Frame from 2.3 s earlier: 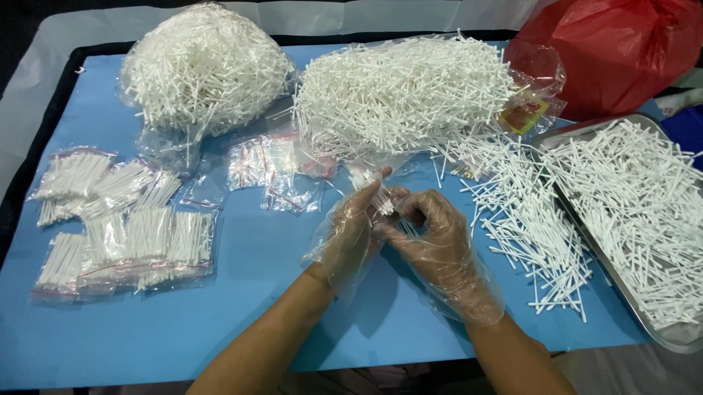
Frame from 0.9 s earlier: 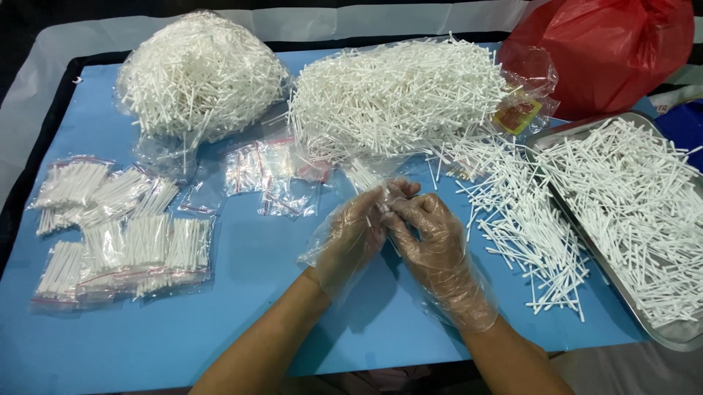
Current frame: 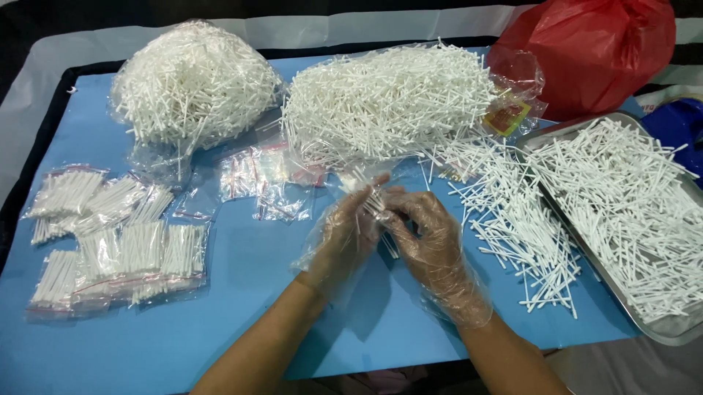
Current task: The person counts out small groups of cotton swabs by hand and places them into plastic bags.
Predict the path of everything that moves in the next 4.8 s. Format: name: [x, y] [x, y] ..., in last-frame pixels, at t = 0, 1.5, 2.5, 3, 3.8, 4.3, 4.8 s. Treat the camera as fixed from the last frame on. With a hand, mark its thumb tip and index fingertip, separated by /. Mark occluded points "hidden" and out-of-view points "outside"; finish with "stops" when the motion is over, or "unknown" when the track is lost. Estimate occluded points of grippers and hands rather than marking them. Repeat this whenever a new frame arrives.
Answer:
small zip bag of cotton swabs: [364, 190] [333, 187] [345, 192] [347, 194] [356, 190] [336, 183] [335, 182]
small bunch of cotton swabs: [390, 244] [373, 228] [383, 227] [387, 227] [387, 227] [387, 227] [382, 215]
left hand: [369, 186]/[386, 173] [307, 173]/[342, 162] [327, 179]/[350, 167] [337, 182]/[356, 172] [360, 189]/[377, 176] [325, 174]/[343, 162] [328, 176]/[345, 163]
right hand: [380, 212]/[384, 203] [389, 227]/[389, 232] [359, 228]/[366, 217] [358, 230]/[373, 218] [377, 226]/[374, 222] [375, 232]/[402, 218] [393, 223]/[401, 228]

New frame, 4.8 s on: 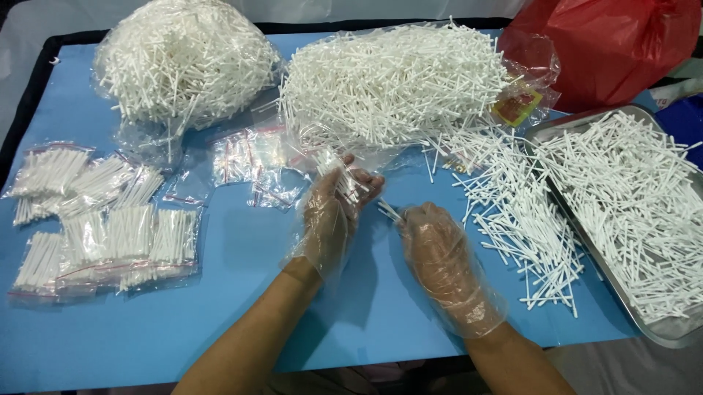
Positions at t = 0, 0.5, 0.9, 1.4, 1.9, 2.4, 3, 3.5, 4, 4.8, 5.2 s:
small zip bag of cotton swabs: [339, 174] [335, 180] [358, 186] [354, 192] [355, 190] [345, 185] [336, 180] [334, 178] [332, 181] [335, 185] [350, 188]
small bunch of cotton swabs: [390, 211] [370, 213] [378, 209] [375, 217] [364, 213] hidden hidden hidden hidden hidden hidden
left hand: [333, 168]/[350, 155] [318, 166]/[342, 154] [355, 190]/[368, 180] [355, 182]/[366, 174] [352, 190]/[360, 171] [338, 177]/[348, 163] [327, 171]/[338, 157] [327, 169]/[336, 157] [323, 168]/[330, 156] [314, 175]/[335, 164] [340, 177]/[351, 166]
right hand: [398, 219]/[406, 224] [380, 222]/[388, 225] [382, 212]/[389, 216] [375, 228]/[372, 214] [365, 226]/[365, 207] [403, 212]/[418, 204] [404, 220]/[406, 232] [404, 215]/[404, 228] [389, 213]/[389, 214] [390, 201]/[383, 202] [369, 211]/[376, 196]

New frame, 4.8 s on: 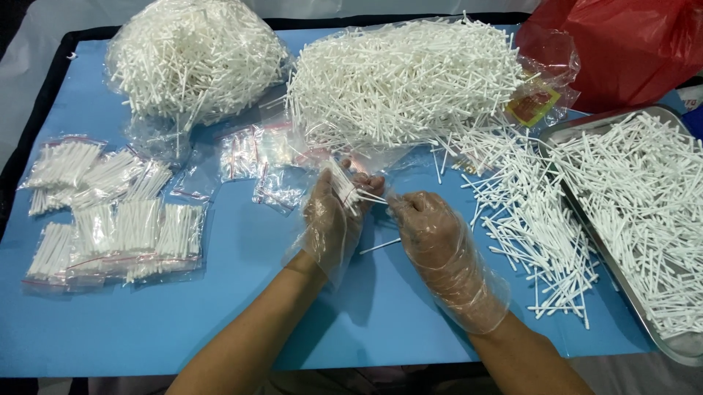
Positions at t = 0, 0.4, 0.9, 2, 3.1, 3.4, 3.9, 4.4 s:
small zip bag of cotton swabs: [342, 183] [356, 187] [343, 184] [370, 193] [408, 197] [397, 187] [399, 189] [413, 200]
single white cotton swab: [380, 246] [380, 246] [380, 232] [387, 207] hidden hidden hidden hidden
left hand: [320, 172]/[343, 161] [346, 175]/[359, 164] [330, 169]/[342, 155] [367, 180]/[375, 177] [397, 189]/[402, 191] [381, 180]/[389, 178] [380, 181]/[390, 181] [391, 192]/[402, 191]
right hand: [396, 202]/[388, 203] [373, 212]/[381, 197] [402, 240]/[405, 242] [402, 211]/[394, 197] [447, 175]/[439, 162] [430, 191]/[417, 188] [437, 175]/[434, 174] [440, 181]/[439, 181]

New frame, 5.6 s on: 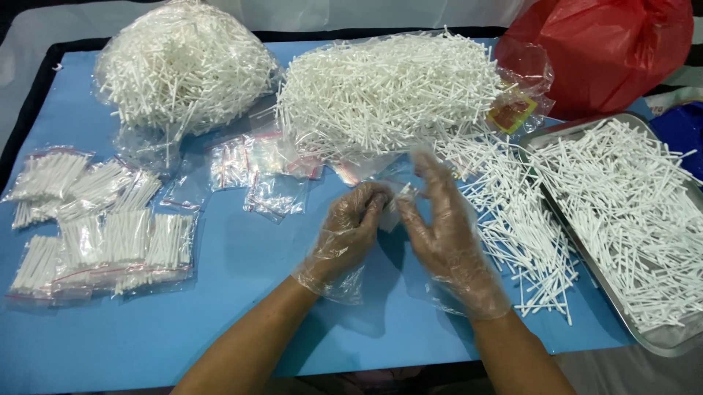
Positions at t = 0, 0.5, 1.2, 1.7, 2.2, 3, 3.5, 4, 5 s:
small zip bag of cotton swabs: [393, 208] [393, 205] [396, 214] [393, 213] [394, 211] [392, 207] [390, 208] [382, 181] [397, 204]
left hand: [382, 196]/[396, 194] [390, 199]/[393, 198] [396, 206]/[399, 204] [394, 208]/[397, 217] [393, 205]/[397, 211] [390, 203]/[384, 215] [392, 200]/[382, 218] [384, 188]/[382, 187] [393, 203]/[395, 205]
right hand: [398, 195]/[410, 151] [395, 205]/[401, 198] [394, 204]/[387, 192] [393, 204]/[389, 197] [403, 202]/[399, 195] [408, 201]/[407, 192] [402, 201]/[406, 202] [411, 188]/[425, 184] [396, 203]/[410, 184]

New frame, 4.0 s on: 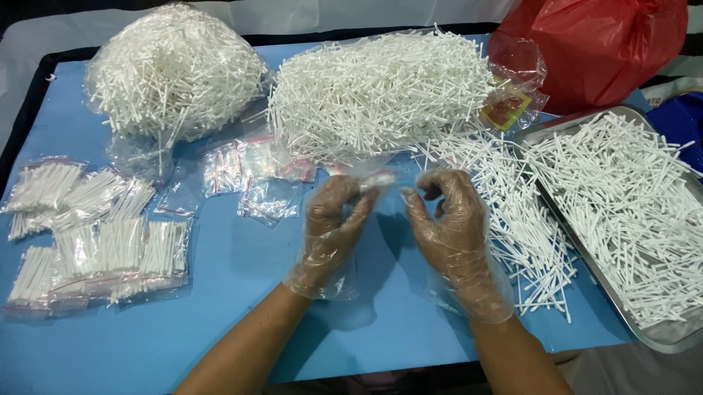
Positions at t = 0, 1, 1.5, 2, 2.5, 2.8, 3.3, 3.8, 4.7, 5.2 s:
small zip bag of cotton swabs: [376, 182] [390, 203] [389, 216] [390, 203] [385, 206] [398, 195] [383, 168] [395, 176] [259, 198] [138, 242]
left hand: [377, 188]/[375, 188] [388, 203]/[390, 205] [391, 212]/[394, 210] [385, 200]/[384, 206] [383, 191]/[380, 188] [378, 189]/[376, 192] [359, 176]/[358, 185] [383, 196]/[369, 203] [244, 230]/[250, 241] [100, 273]/[93, 293]
right hand: [405, 188]/[419, 184] [391, 203]/[404, 184] [385, 205]/[389, 193] [399, 199]/[402, 197] [395, 212]/[398, 214] [405, 192]/[412, 181] [405, 191]/[401, 191] [420, 183]/[414, 193] [305, 228]/[302, 233] [301, 238]/[297, 238]

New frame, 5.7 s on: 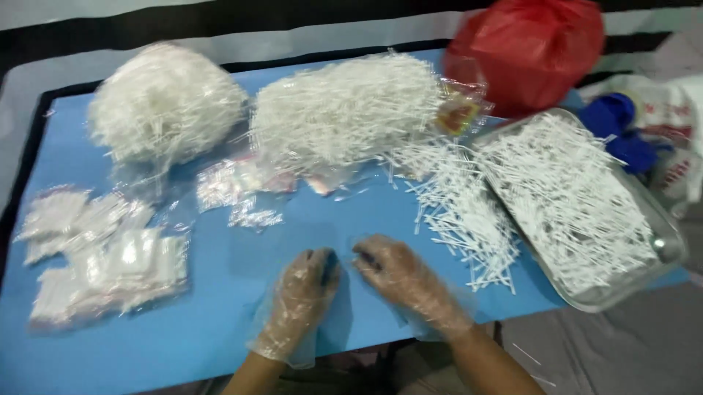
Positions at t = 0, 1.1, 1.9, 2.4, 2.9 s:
few white cotton swabs: hidden hidden [485, 198] [491, 185] [419, 204]
left hand: [337, 271]/[330, 260] [431, 227]/[424, 218] [429, 221]/[423, 220] [441, 222]/[444, 212] [424, 203]/[430, 211]
right hand: [357, 264]/[355, 253] [472, 224]/[485, 211] [493, 203]/[494, 198] [499, 191]/[497, 192] [433, 216]/[433, 215]

